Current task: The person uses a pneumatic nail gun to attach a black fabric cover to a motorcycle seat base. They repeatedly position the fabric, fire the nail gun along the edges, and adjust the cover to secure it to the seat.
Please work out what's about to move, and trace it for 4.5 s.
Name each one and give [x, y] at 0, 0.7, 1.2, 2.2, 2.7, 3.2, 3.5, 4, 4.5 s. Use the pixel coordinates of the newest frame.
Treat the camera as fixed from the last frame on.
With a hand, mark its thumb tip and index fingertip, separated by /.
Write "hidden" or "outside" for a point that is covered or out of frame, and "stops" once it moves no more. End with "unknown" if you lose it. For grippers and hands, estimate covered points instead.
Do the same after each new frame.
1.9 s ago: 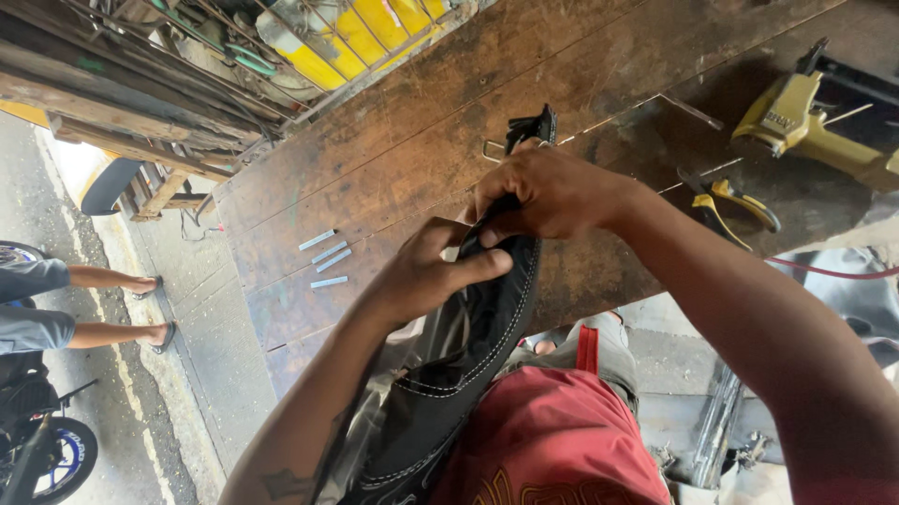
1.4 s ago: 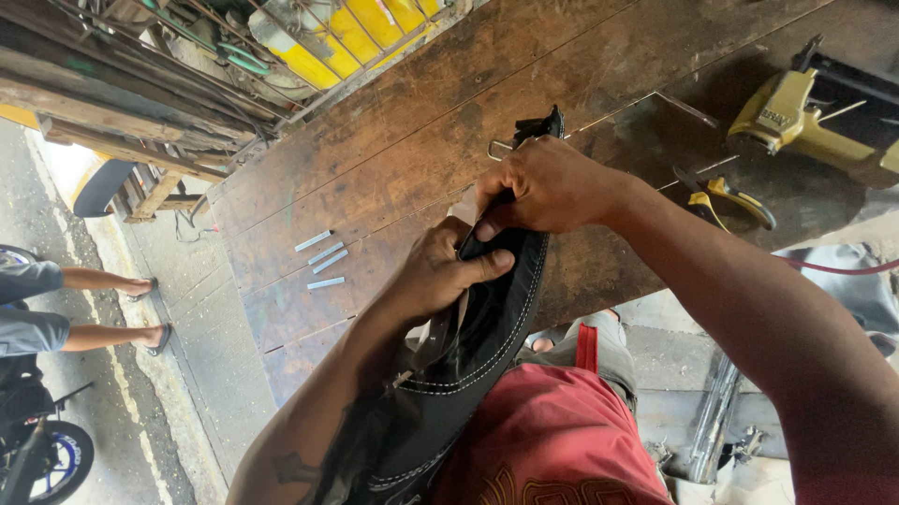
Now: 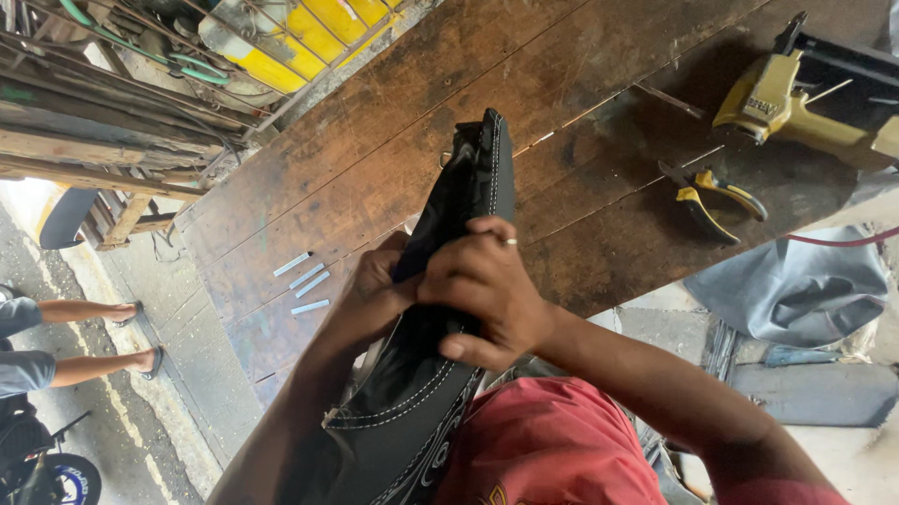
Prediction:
motorcycle seat with black cover: [421, 337] [438, 329] [463, 317] [447, 286] [441, 296] [451, 288] stops
yellow pneumatic nail gun: [798, 109] [798, 109] [798, 109] [798, 109] [736, 116] [654, 329] [630, 332] [593, 327] [598, 326]
left hand: [437, 276]/[441, 275] [445, 274]/[447, 275] [468, 265]/[442, 273] [546, 279]/[540, 291] [548, 307]/[544, 316] [554, 310]/[546, 317] stops
right hand: [450, 345]/[439, 295] [496, 413]/[478, 402] [429, 400]/[414, 401] [695, 304]/[681, 284] [752, 183]/[785, 105] [657, 400]/[664, 362] [629, 408]/[630, 355] [610, 407]/[623, 351] [606, 407]/[616, 344]

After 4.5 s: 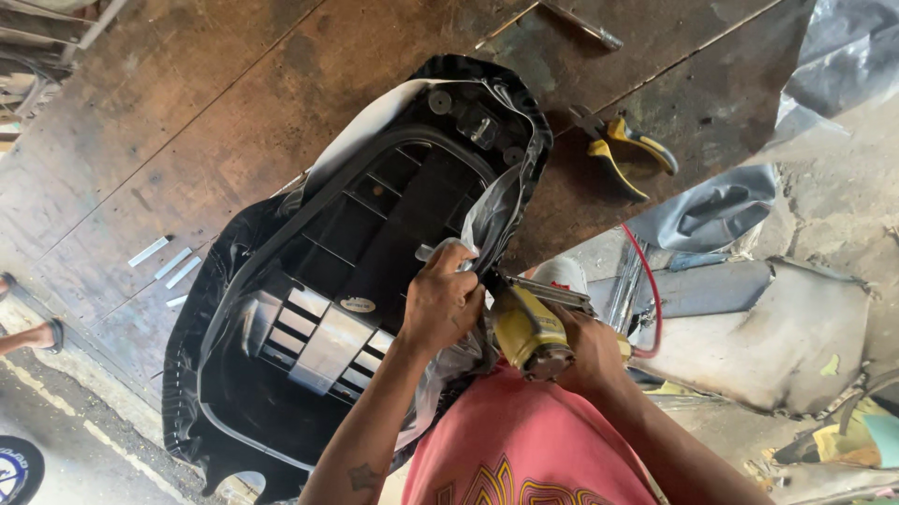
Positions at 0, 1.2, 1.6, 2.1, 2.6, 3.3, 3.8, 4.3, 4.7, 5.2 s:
motorcycle seat with black cover: [358, 274] [364, 274] [371, 274] [381, 271] [378, 275] [313, 294] [371, 285] [350, 263] [339, 265] [338, 264]
yellow pneumatic nail gun: [534, 328] [558, 321] [631, 337] [652, 342] [660, 345] [649, 353] [646, 350] [588, 259] [523, 219] [513, 213]
left hand: [481, 287]/[469, 293] [482, 289]/[468, 303] [498, 272]/[482, 223] [511, 261]/[491, 224] [497, 232]/[474, 228] [321, 253]/[235, 267] [475, 232]/[425, 239] [489, 226]/[455, 232] [489, 233]/[468, 233] [487, 235]/[474, 239]
right hand: [540, 361]/[546, 296] [564, 353]/[567, 288] [593, 369]/[611, 314] [592, 362]/[611, 312] [598, 359]/[614, 312] [597, 358]/[604, 312] [613, 367]/[623, 319] [590, 295]/[595, 240] [578, 269]/[583, 221] [584, 277]/[589, 228]

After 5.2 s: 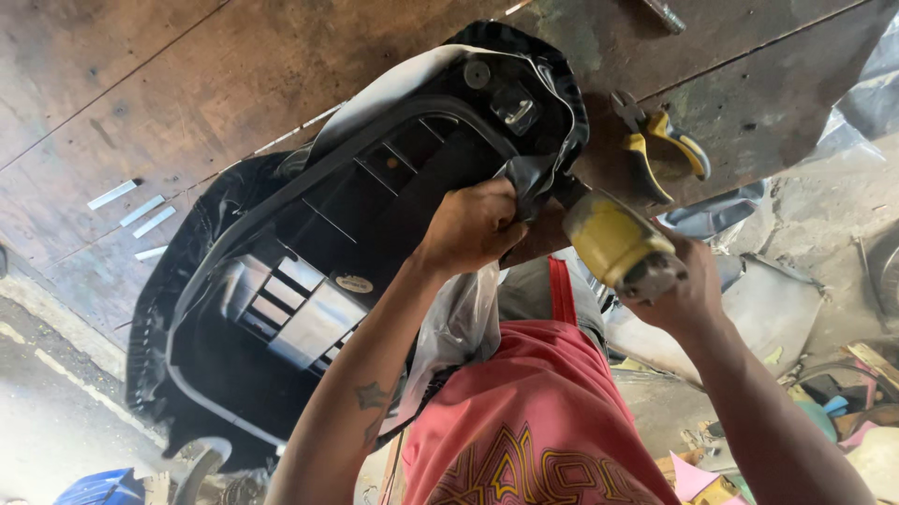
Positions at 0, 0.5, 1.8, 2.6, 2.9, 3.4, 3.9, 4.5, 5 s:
motorcycle seat with black cover: [354, 245] [359, 243] [355, 240] [374, 237] [369, 236] [372, 234] [371, 233] [380, 226] [389, 233]
yellow pneumatic nail gun: [618, 241] [608, 249] [585, 265] [591, 288] [591, 290] [592, 292] [569, 288] [575, 301] [612, 309]
right hand: [614, 278]/[627, 227] [603, 281]/[611, 236] [595, 294]/[602, 232] [598, 317]/[607, 253] [594, 316]/[604, 255] [593, 320]/[604, 257] [574, 316]/[591, 259] [570, 329]/[584, 263] [609, 343]/[625, 285]

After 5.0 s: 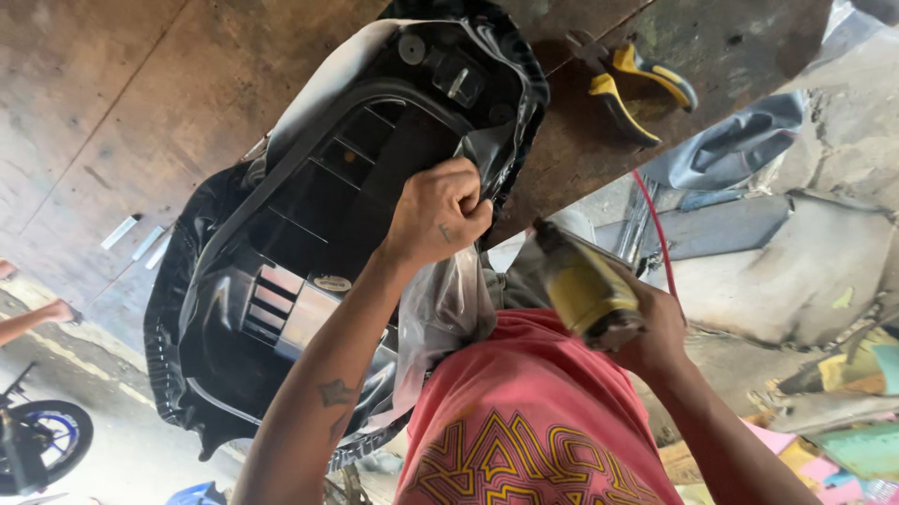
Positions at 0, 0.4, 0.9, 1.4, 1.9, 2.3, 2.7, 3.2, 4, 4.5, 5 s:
motorcycle seat with black cover: [344, 236] [364, 246] [377, 248] [368, 251] [353, 249] [358, 247] [333, 265] [324, 277] [332, 270] [337, 271] [329, 270]
yellow pneumatic nail gun: [587, 288] [657, 280] [650, 278] [666, 274] [790, 20] [752, 14] stops
yellow and black pliers: [624, 80] [624, 80] [624, 80] [624, 80] [624, 80] [638, 72] [655, 131] [594, 160] [578, 149] [597, 150] [579, 156]
left hand: [485, 203]/[456, 212] [488, 218]/[500, 182] [502, 178]/[506, 165] [498, 171]/[496, 172] [502, 209]/[514, 171] [509, 205]/[474, 149] [504, 204]/[470, 148] [500, 209]/[468, 147] [507, 205]/[476, 142] stops
right hand: [591, 322]/[602, 262] [637, 307]/[654, 282] [625, 308]/[645, 266] [644, 302]/[660, 276] [745, 57]/outside [633, 128]/[691, 39] [660, 167]/[654, 136] [604, 158]/[607, 165] [572, 149]/[595, 150] [624, 179]/[631, 166] [574, 162]/[601, 172]

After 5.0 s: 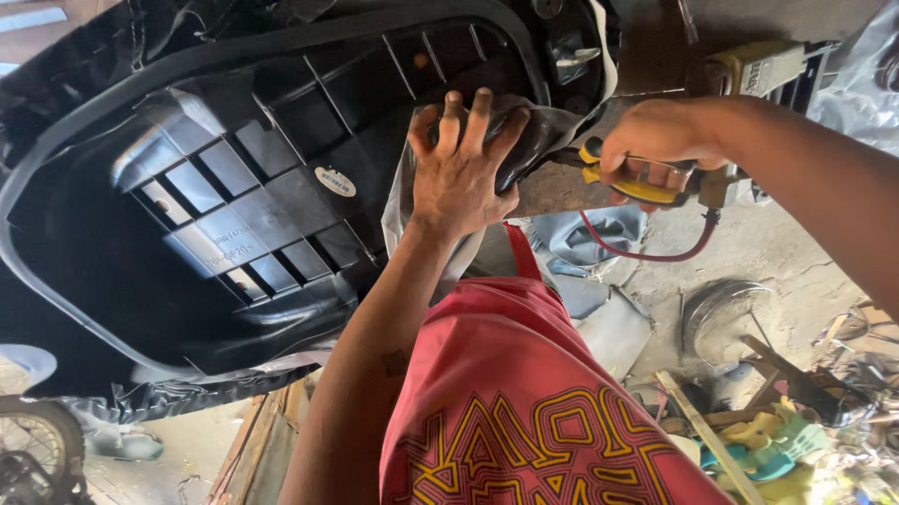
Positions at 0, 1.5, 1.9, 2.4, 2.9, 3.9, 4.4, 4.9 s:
motorcycle seat with black cover: [295, 185] [334, 170] [339, 170] [334, 170] [356, 173] [349, 178] [366, 177] [388, 177]
yellow and black pliers: [612, 166] [563, 202] [567, 203] [576, 188] [652, 140] stops
left hand: [506, 190]/[521, 117] [515, 184]/[530, 117] [513, 186]/[525, 116] [514, 180]/[518, 110] [533, 177]/[528, 114] [532, 182]/[540, 118] [540, 184]/[533, 188] [563, 185]/[558, 165]
right hand: [600, 171]/[609, 192] [556, 234]/[576, 213] [570, 239]/[578, 208] [595, 227]/[598, 190] [590, 166]/[598, 150] [556, 172]/[562, 164] [569, 174]/[584, 163] [599, 158]/[587, 157]

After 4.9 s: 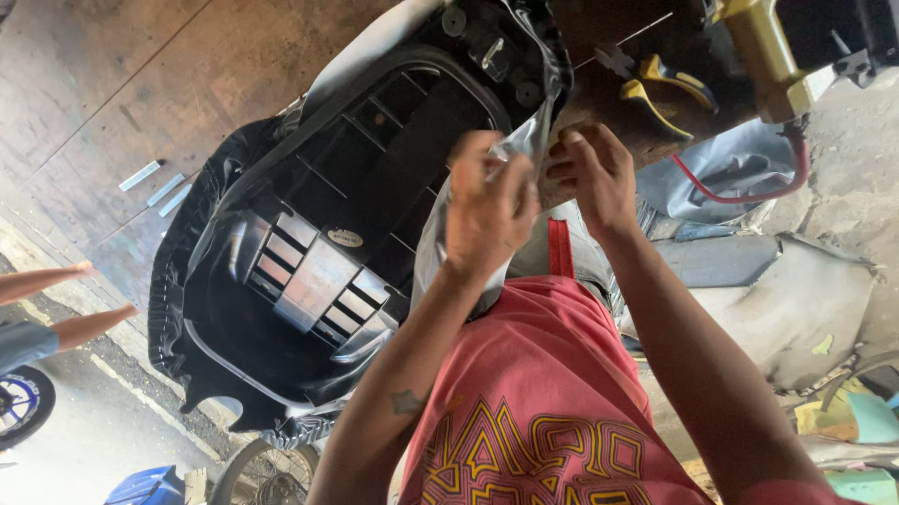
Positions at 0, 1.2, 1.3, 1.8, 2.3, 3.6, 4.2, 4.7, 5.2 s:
motorcycle seat with black cover: [358, 217] [350, 219] [350, 220] [373, 209] [376, 207] [413, 203] [394, 195] [383, 197] [355, 200]
yellow pneumatic nail gun: [770, 49] [770, 49] [770, 49] [770, 49] [770, 49] [770, 49] [765, 71] [792, 64] [604, 217]
left hand: [530, 175]/[517, 159] [459, 137]/[458, 89] [500, 150]/[511, 115] [527, 151]/[530, 142] [524, 150]/[524, 151] [586, 261]/[571, 230] [530, 144]/[525, 123] [529, 124]/[516, 127] [523, 127]/[507, 130]
right hand: [563, 138]/[558, 138] [555, 165]/[551, 165] [554, 165]/[557, 172] [561, 169]/[553, 165] [558, 169]/[552, 165] [612, 160]/[605, 151] [724, 109]/[767, 64] [753, 74]/[755, 46] [604, 244]/[614, 197]

